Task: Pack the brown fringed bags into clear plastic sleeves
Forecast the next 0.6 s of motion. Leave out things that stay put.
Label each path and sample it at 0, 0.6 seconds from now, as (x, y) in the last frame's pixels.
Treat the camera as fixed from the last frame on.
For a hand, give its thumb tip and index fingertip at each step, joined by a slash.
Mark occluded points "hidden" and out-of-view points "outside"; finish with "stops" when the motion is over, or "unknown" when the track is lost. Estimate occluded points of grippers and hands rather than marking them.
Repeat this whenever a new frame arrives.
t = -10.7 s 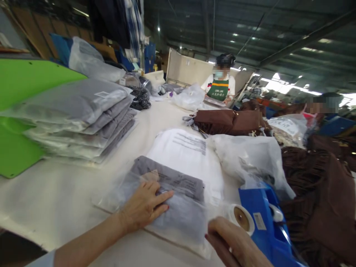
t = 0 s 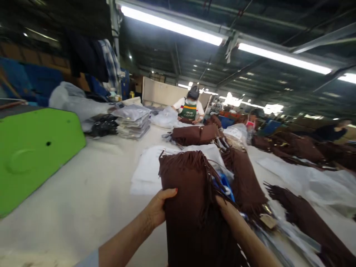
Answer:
brown fringed bag: (192, 211) (143, 190)
left hand: (180, 194)/(185, 191) (155, 186)/(161, 185)
right hand: (213, 196)/(207, 194) (169, 174)/(159, 158)

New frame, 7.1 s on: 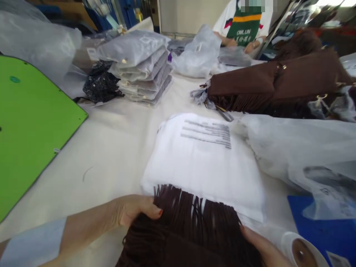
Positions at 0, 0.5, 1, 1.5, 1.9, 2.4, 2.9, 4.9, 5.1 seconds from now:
brown fringed bag: (189, 237) (184, 266) outside (184, 241) stops
clear plastic sleeve with printed text: (203, 159) (203, 159) (203, 159) (203, 159) (199, 160) (198, 160) (200, 173) stops
left hand: (161, 217)/(174, 221) outside/(205, 244) outside (150, 200)/(158, 187) (170, 181)/(166, 181) (170, 172)/(166, 177) (176, 173)/(169, 177) (163, 252)/(178, 229) (177, 188)/(184, 178)
right hand: (235, 226)/(217, 224) outside/(205, 236) outside (237, 239)/(230, 218) (222, 186)/(223, 190) (219, 193)/(214, 194) (341, 221)/outside outside (213, 196)/(208, 185)

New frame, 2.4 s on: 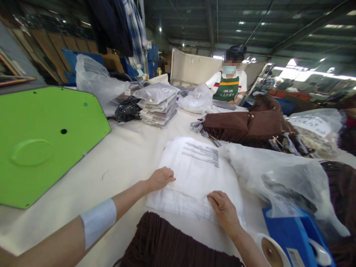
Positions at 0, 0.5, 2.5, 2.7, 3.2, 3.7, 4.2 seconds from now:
left hand: (173, 179)/(170, 183) (179, 179)/(172, 182) (171, 219)/(181, 207) (178, 192)/(184, 184) (181, 182)/(179, 185) (191, 190)/(187, 189) (162, 183)/(163, 190)
right hand: (209, 197)/(206, 199) (280, 210)/(289, 199) (213, 264)/(213, 233) (205, 199)/(202, 190) (201, 184)/(201, 191) (202, 191)/(208, 198) (226, 205)/(220, 206)

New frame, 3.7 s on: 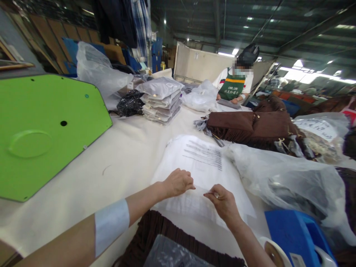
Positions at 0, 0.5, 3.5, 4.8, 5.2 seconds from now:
brown fringed bag: (178, 243) (178, 243) hidden (189, 240) (192, 242)
small plastic packet with dark strap: (174, 254) (174, 254) hidden (188, 226) (189, 224)
clear plastic sleeve with printed text: (199, 171) (198, 177) hidden (202, 207) (204, 216)
left hand: (194, 190)/(189, 188) (164, 181)/(165, 188) unknown
right hand: (205, 190)/(211, 198) (229, 206)/(223, 207) unknown

